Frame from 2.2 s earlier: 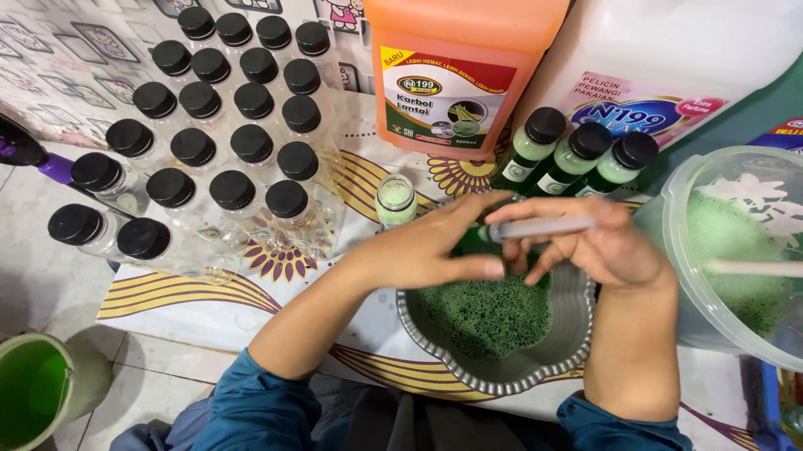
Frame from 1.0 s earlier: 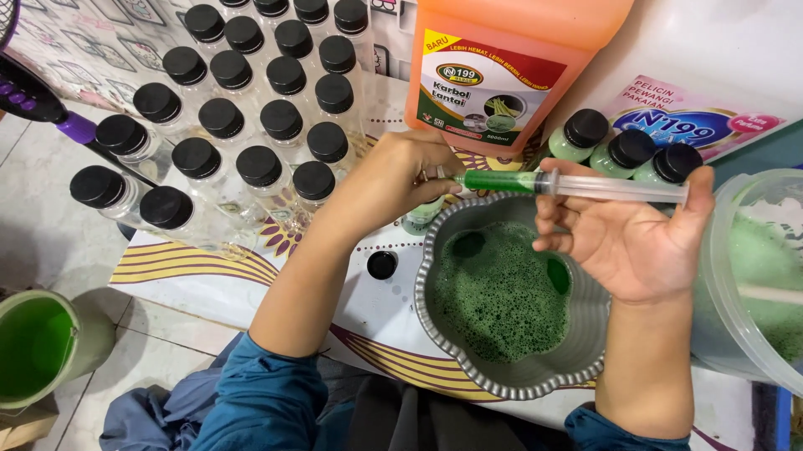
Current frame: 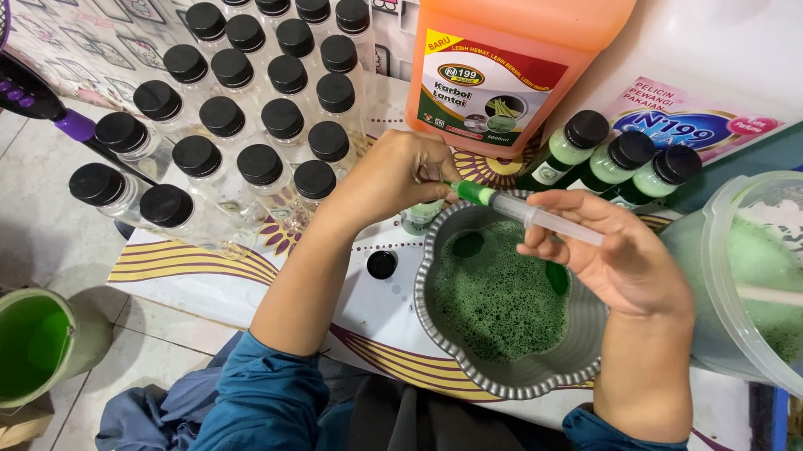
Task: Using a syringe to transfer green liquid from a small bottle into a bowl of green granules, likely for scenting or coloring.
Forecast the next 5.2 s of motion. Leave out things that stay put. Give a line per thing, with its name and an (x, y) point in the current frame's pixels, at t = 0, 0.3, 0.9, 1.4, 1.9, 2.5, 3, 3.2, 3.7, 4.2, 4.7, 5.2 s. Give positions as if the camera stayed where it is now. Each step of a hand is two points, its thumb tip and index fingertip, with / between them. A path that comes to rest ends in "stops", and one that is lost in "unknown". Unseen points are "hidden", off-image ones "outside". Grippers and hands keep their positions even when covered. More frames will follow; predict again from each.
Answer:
clear plastic syringe with tube: (508, 205) (504, 210) (521, 208) (529, 204) (522, 217) (609, 219) (531, 232) (531, 229) (533, 228) (533, 227) (532, 230) (526, 236)
left hand: (450, 198)/(456, 187) (451, 201)/(453, 188) (421, 217)/(458, 148) (414, 211)/(443, 164) (415, 209)/(444, 161) (419, 215)/(453, 149) (524, 253)/(530, 236) (525, 250)/(538, 227) (541, 236)/(545, 236) (553, 233)/(533, 252) (552, 233)/(551, 252) (548, 246)/(515, 262)
right hand: (611, 240)/(538, 202) (565, 236)/(548, 221) (586, 225)/(559, 211) (584, 234)/(568, 211) (570, 249)/(555, 223) (695, 218)/(663, 203) (552, 235)/(549, 214) (552, 238)/(542, 212) (549, 236)/(541, 224) (551, 235)/(541, 230) (556, 237)/(538, 235) (545, 254)/(544, 240)

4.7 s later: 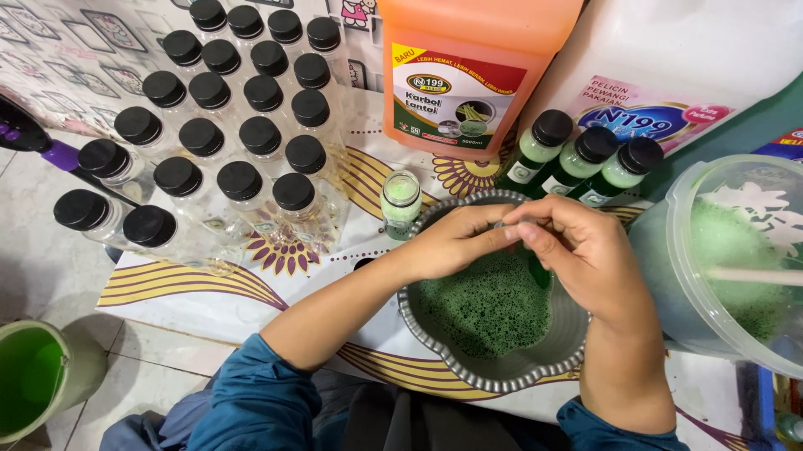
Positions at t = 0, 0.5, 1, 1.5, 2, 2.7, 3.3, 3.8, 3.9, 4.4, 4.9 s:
clear plastic syringe with tube: (502, 225) (498, 232) (500, 227) (497, 229) (504, 229) (510, 228) (520, 222) stops
left hand: (520, 227)/(522, 245) (519, 240)/(491, 258) (522, 230)/(507, 255) (518, 237)/(500, 254) (515, 240)/(521, 238) (524, 234)/(525, 245) (509, 240)/(500, 228) (519, 240)/(516, 220) (520, 241)/(514, 223) stops
right hand: (526, 230)/(509, 230) (516, 247)/(515, 234) (528, 217)/(510, 223) (526, 227)/(505, 229) (540, 217)/(518, 217) (550, 218)/(528, 218) (566, 214)/(563, 188) (541, 217)/(549, 208) (540, 220)/(546, 209) (534, 221)/(540, 211) (535, 231)/(526, 213)

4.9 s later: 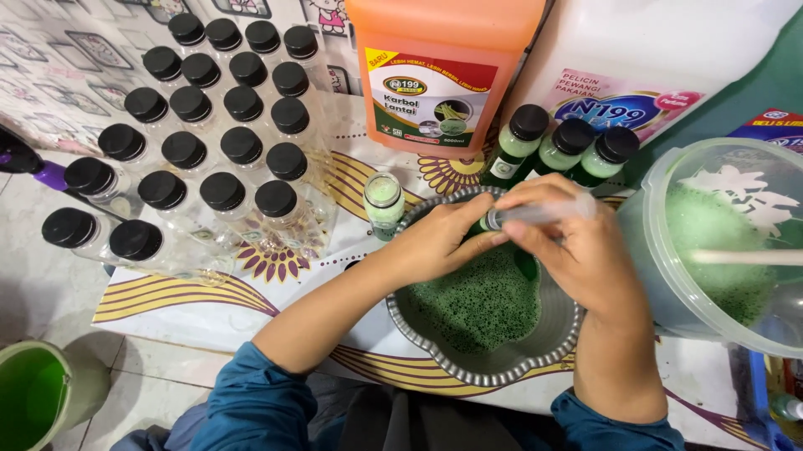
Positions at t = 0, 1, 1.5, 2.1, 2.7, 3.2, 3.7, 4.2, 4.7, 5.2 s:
clear plastic syringe with tube: (499, 219) (554, 213) (497, 183) (459, 202) (441, 211) (466, 202) (457, 212) (468, 206) (535, 227) (513, 223)
left hand: (498, 236)/(495, 224) (446, 214)/(452, 200) (389, 182)/(391, 168) (406, 207)/(410, 191) (399, 208)/(405, 190) (407, 207)/(394, 159) (406, 209)/(383, 148) (406, 207)/(379, 146) (420, 235)/(401, 181) (508, 240)/(509, 228)
right hand: (510, 226)/(502, 208) (791, 224)/(577, 201) (702, 188)/(516, 168) (596, 201)/(479, 188) (490, 225)/(488, 212) (525, 201)/(504, 192) (514, 222)/(490, 212) (530, 211)/(503, 207) (589, 218)/(561, 206) (514, 234)/(520, 224)

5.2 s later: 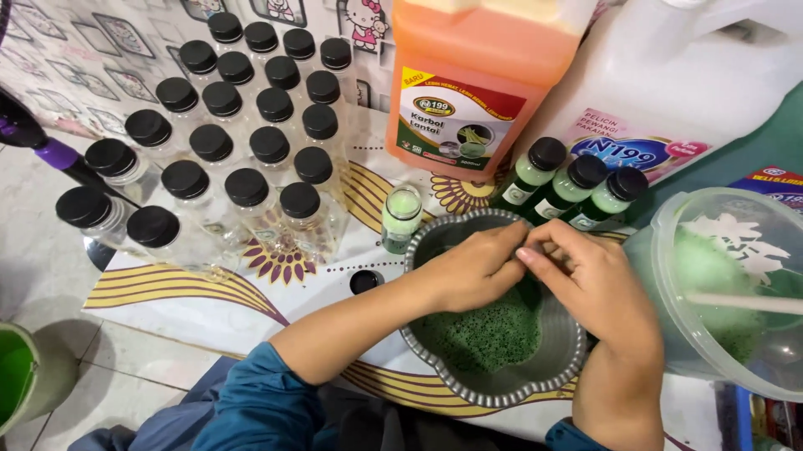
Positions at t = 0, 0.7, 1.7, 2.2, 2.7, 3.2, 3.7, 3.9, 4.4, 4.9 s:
clear plastic syringe with tube: (524, 247) (529, 227) (513, 243) (517, 231) (509, 235) (520, 226) (522, 230) (523, 231) (516, 233) (518, 239)
left hand: (520, 263)/(520, 252) (523, 234)/(531, 242) (522, 248)/(522, 244) (520, 237)/(514, 239) (525, 231)/(513, 245) (523, 232)/(517, 238) (525, 242)/(518, 246) (534, 236)/(525, 245) (530, 240)/(514, 246) (536, 248)/(517, 253)
right hand: (526, 258)/(531, 248) (519, 239)/(527, 232) (522, 245)/(522, 243) (512, 233)/(519, 228) (517, 231)/(521, 229) (516, 223)/(539, 251) (528, 220)/(551, 253) (523, 223)/(539, 258) (532, 221)/(545, 260) (530, 225)/(539, 263)

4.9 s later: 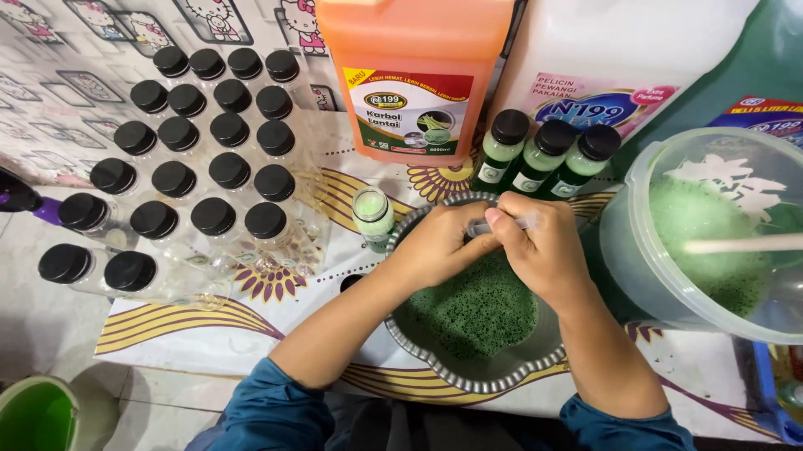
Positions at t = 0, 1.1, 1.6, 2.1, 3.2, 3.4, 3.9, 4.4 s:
clear plastic syringe with tube: (483, 227) (484, 226) (491, 224) (490, 217) (479, 205) (450, 184) (405, 197) (408, 196)
left hand: (502, 233)/(486, 241) (501, 234)/(482, 233) (502, 236)/(497, 222) (500, 235)/(490, 214) (394, 198)/(415, 164) (373, 181)/(392, 149) (380, 217)/(388, 182) (391, 221)/(392, 186)
right hand: (492, 210)/(509, 248) (511, 204)/(493, 222) (501, 203)/(504, 230) (502, 199)/(507, 224) (679, 244)/(501, 184) (640, 206)/(466, 160) (491, 169)/(389, 187) (526, 129)/(396, 185)

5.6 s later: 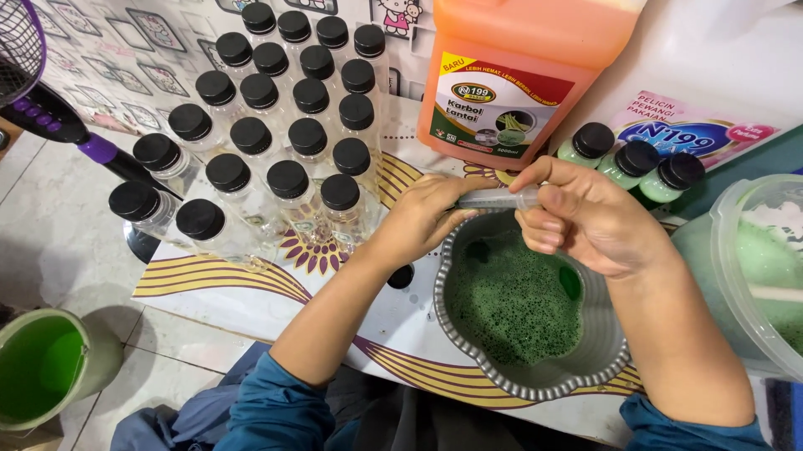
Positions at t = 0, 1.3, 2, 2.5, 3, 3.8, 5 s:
clear plastic syringe with tube: (496, 199) (547, 188) (566, 191) (663, 203) (552, 227) (551, 227) (584, 216)
left hand: (477, 217)/(488, 182) (465, 210)/(450, 147) (468, 209)/(454, 147) (465, 214)/(444, 145) (532, 250)/(565, 195) (541, 248)/(538, 232) (580, 218)/(591, 216)
right hand: (548, 193)/(521, 191) (575, 203)/(558, 179) (592, 205)/(572, 183) (763, 214)/(708, 189) (582, 230)/(552, 216) (575, 229)/(568, 209) (581, 212)/(568, 214)

